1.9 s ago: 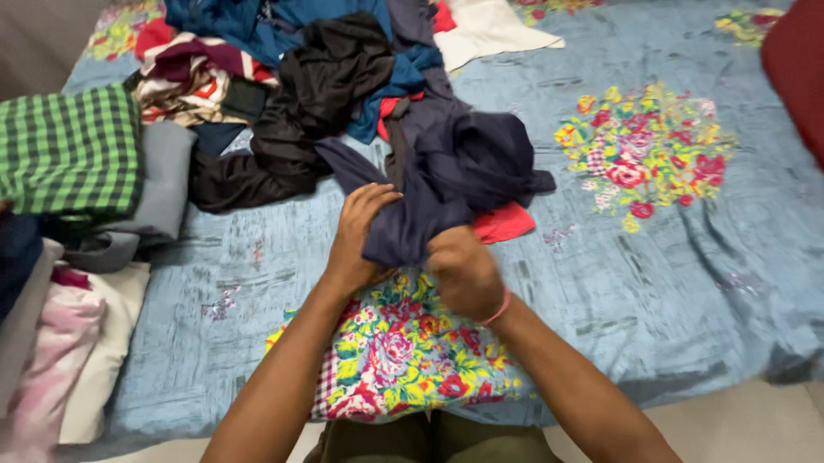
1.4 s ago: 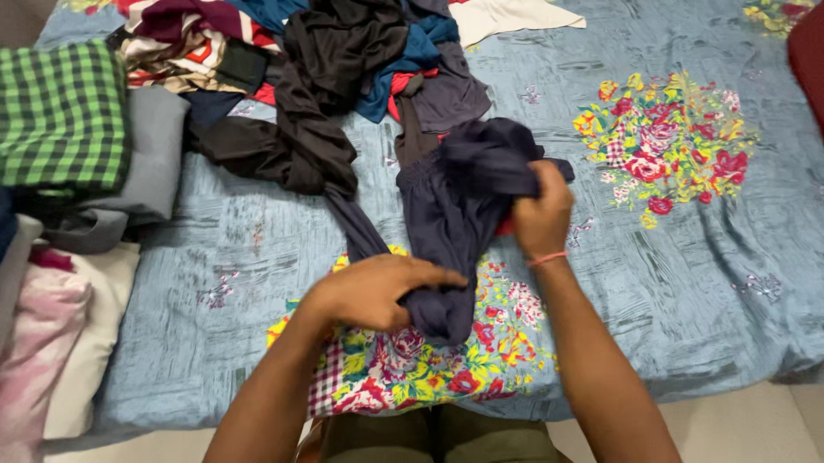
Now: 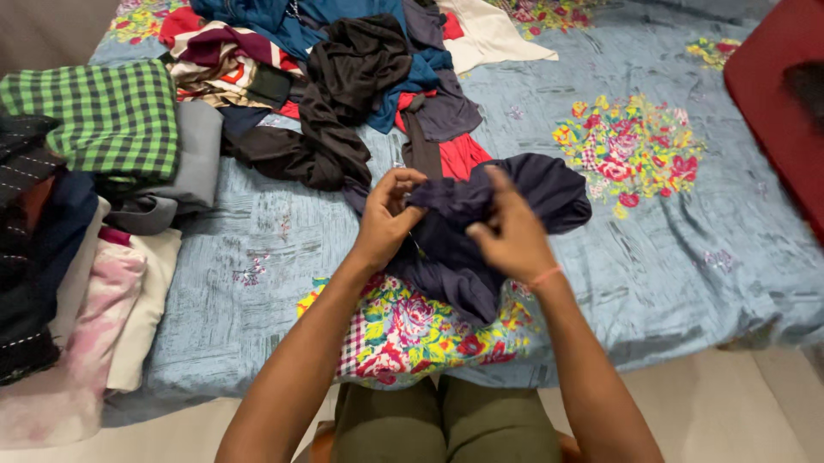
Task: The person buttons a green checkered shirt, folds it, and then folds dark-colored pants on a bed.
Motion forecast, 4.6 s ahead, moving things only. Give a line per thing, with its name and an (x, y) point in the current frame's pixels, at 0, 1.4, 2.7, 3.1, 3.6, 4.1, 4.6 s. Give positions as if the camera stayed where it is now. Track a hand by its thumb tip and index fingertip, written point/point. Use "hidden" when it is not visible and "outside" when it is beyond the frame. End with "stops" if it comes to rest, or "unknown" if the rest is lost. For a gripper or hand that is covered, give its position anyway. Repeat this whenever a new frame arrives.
dark navy pants: (470, 234) (660, 228) (463, 247) (457, 239) (504, 237) (500, 239) (505, 246)
left hand: (431, 212)/(430, 180) (493, 455)/(466, 427) (397, 280)/(385, 269) (575, 308)/(566, 268) (613, 319)/(641, 280) (637, 319)/(639, 305) (496, 225)/(499, 203)
right hand: (480, 237)/(493, 184) outside (655, 210)/(643, 203) (555, 209)/(565, 188) (647, 135)/(668, 99) (596, 186)/(611, 170) (598, 195)/(595, 179)

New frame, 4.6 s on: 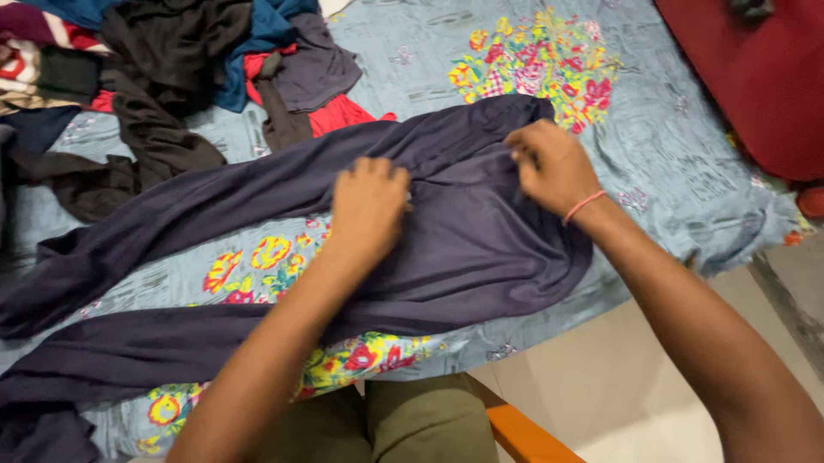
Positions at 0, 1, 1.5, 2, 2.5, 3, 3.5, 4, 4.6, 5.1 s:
dark navy pants: (418, 225) (440, 228) (424, 234) (416, 240) (408, 241) (440, 222) (408, 220) (360, 191) (383, 175) (384, 182)
left hand: (403, 204)/(403, 178) (300, 179)/(298, 158) (182, 151)/(162, 131) (128, 161)/(141, 129) (195, 183)/(179, 172) (204, 198)/(202, 155) (203, 210)/(188, 215) (75, 214)/(58, 194) outside (21, 208)/(14, 197)
right hand: (516, 154)/(511, 136) (443, 168)/(436, 145) (440, 177)/(433, 158) (441, 176)/(434, 158) (431, 171)/(422, 161) (329, 189)/(308, 174) (306, 206)/(310, 204) (308, 196)/(316, 197) stops

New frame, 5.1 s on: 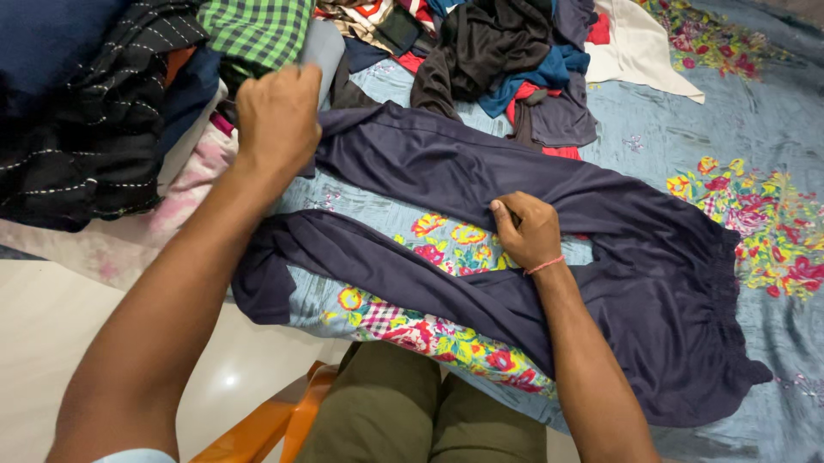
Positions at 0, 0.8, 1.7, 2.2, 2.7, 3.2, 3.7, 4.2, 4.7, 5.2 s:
left hand: (308, 108)/(310, 99) (260, 51)/(262, 45) (306, 72)/(325, 20) (314, 96)/(306, 49) (283, 12)/outside (271, 10)/outside (290, 125)/(283, 79) (312, 93)/(291, 60) (288, 63)/(275, 56) (287, 84)/(250, 53)
right hand: (494, 202)/(497, 204) (493, 206)/(496, 209) (496, 203)/(498, 206) (496, 204)/(499, 206) (494, 209)/(496, 210) (493, 210)/(495, 212) (494, 208)/(496, 210) (496, 207)/(498, 210) (487, 219)/(490, 213) (501, 204)/(507, 215)

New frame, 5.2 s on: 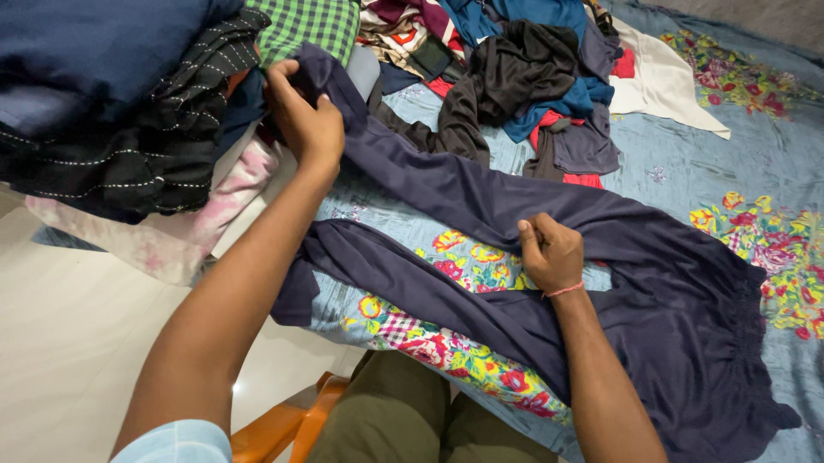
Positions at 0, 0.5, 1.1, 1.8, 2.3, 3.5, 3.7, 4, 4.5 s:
dark navy pants: (590, 244) (597, 245) (543, 320) (529, 337) (519, 328) (534, 307) (521, 317) (518, 316) (536, 316)
left hand: (324, 97)/(293, 67) (428, 209)/(435, 184) (383, 309)/(388, 297) (382, 282)/(383, 270) (382, 291)/(366, 281) (353, 278)/(345, 258) (336, 280)/(328, 257) (339, 285)/(330, 260) (378, 296)/(370, 269)
right hand: (521, 221)/(526, 231) (527, 217)/(533, 227) (553, 336)/(553, 322) (554, 336)/(556, 325) (546, 328)/(548, 319) (556, 334)/(559, 325) (556, 337)/(560, 328) stops

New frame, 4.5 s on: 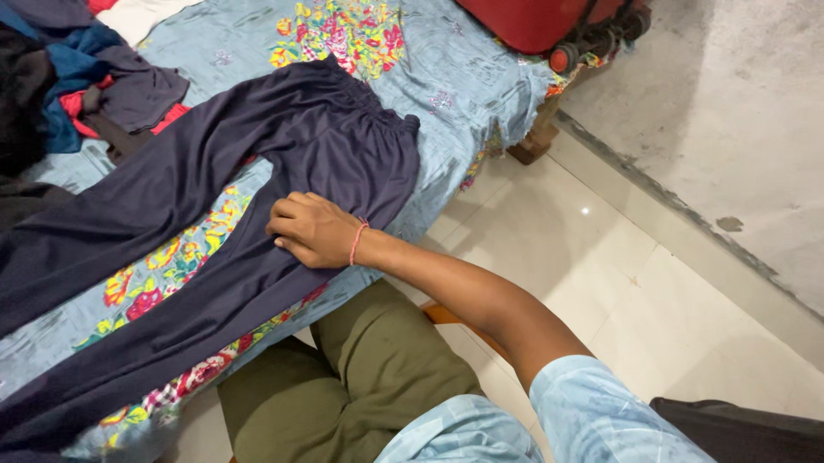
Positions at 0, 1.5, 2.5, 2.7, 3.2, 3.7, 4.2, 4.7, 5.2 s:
dark navy pants: (245, 244) (254, 230) (249, 242) (245, 250) (239, 255) (234, 263) (202, 276) (219, 273) (230, 261)
left hand: (74, 402)/(32, 395) outside outside outside (47, 383)/outside (0, 410)/outside outside outside (95, 393)/(46, 386)
right hand: (280, 246)/(274, 235) outside (36, 407)/outside (54, 376)/outside (37, 324)/(44, 315) (17, 371)/(4, 338) outside outside (290, 205)/(266, 197)

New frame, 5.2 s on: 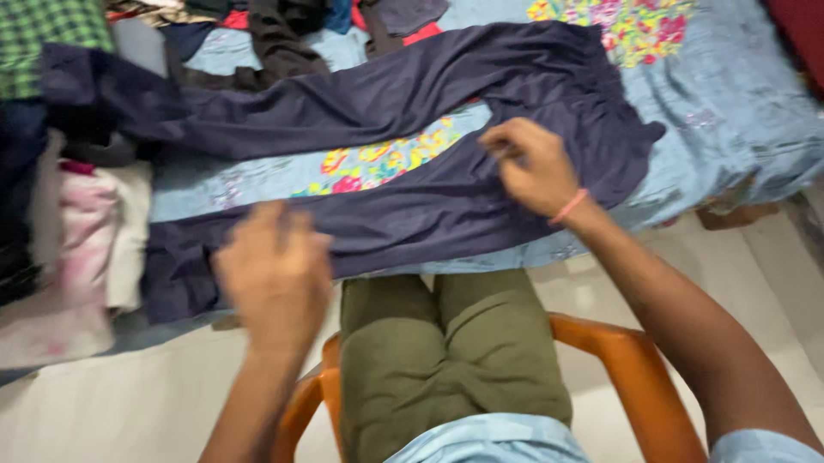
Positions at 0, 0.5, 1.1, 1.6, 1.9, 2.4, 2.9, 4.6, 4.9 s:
dark navy pants: (431, 186) (448, 188) (451, 183) (461, 122) (433, 120) (379, 124) (359, 128) (378, 115) (380, 116)
left hand: (324, 242)/(302, 221) (540, 245)/(545, 209) (525, 227)/(529, 195) (438, 153)/(462, 113) (416, 67)/(417, 42) (333, 167)/(303, 145) (228, 188)/(224, 149) unknown
right hand: (503, 156)/(487, 141) (638, 200)/(618, 162) (692, 145)/(676, 123) (669, 104)/(690, 84) (621, 36)/outside (521, 70)/(523, 53) (371, 104)/(374, 100) (401, 65)/(406, 77) (398, 66)/(402, 70)

